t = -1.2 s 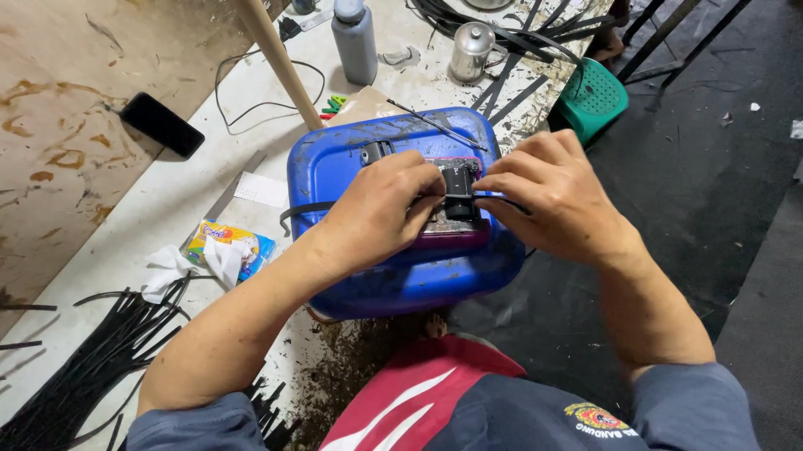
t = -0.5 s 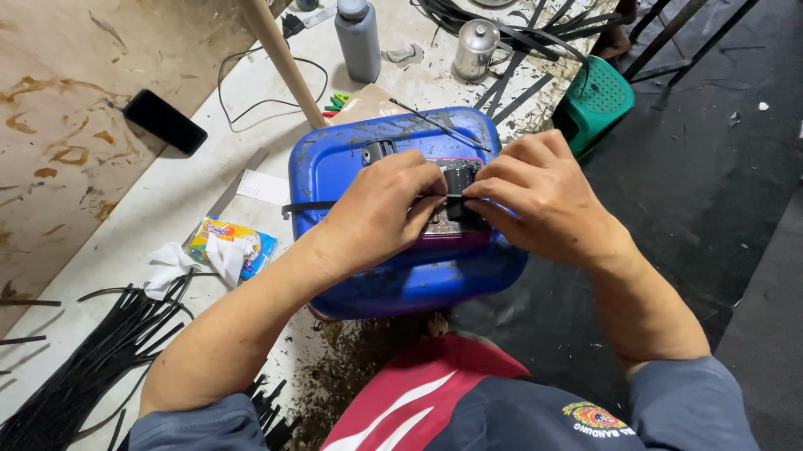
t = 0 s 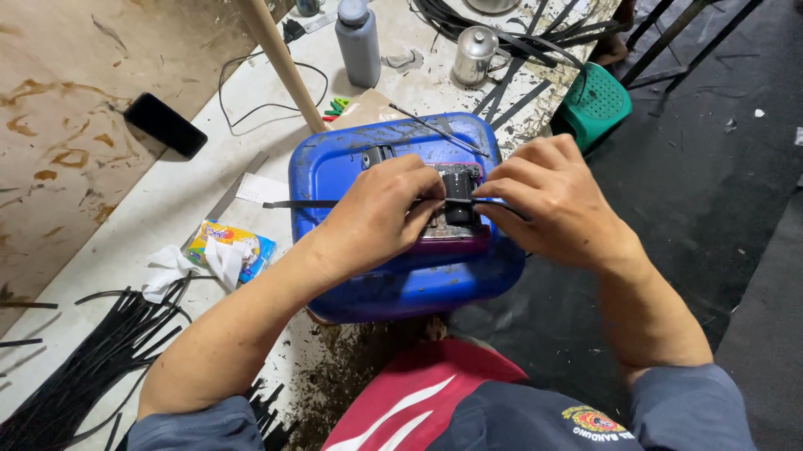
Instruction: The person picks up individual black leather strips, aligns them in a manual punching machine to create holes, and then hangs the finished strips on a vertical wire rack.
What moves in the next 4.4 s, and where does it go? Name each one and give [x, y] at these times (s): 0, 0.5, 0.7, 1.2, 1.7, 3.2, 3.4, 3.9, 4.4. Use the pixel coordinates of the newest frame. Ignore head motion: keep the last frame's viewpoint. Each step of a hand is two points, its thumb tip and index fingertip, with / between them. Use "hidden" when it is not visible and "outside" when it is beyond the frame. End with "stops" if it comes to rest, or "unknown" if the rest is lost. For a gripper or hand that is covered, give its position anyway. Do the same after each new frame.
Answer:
right hand: [472, 207]/[480, 192] [484, 205]/[490, 193] [462, 201]/[466, 192] [466, 201]/[470, 191] [470, 203]/[477, 190] [490, 201]/[503, 194] [470, 205]/[479, 188] [492, 199]/[500, 192] [475, 190]/[489, 193]

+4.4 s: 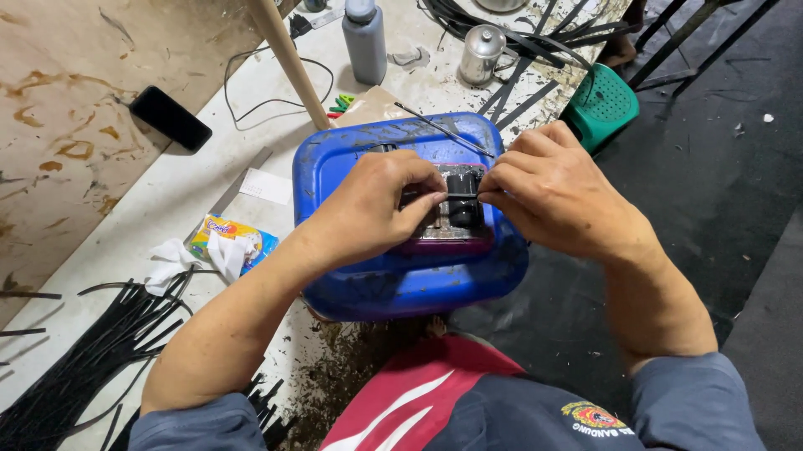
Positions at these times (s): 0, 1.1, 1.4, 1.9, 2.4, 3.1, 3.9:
black leather strip: [464, 197] [471, 198] [464, 198] [464, 197] [465, 197] [502, 199] [541, 201]
left hand: [439, 200]/[440, 200] [449, 202]/[450, 203] [449, 202]/[448, 202] [446, 200]/[447, 202] [442, 199]/[449, 201] [429, 211]/[489, 193] [439, 211]/[515, 178]
right hand: [480, 191]/[494, 194] [484, 200]/[493, 194] [477, 197]/[483, 196] [475, 200]/[483, 195] [477, 198]/[480, 194] [538, 195]/[502, 199] [558, 200]/[533, 196]

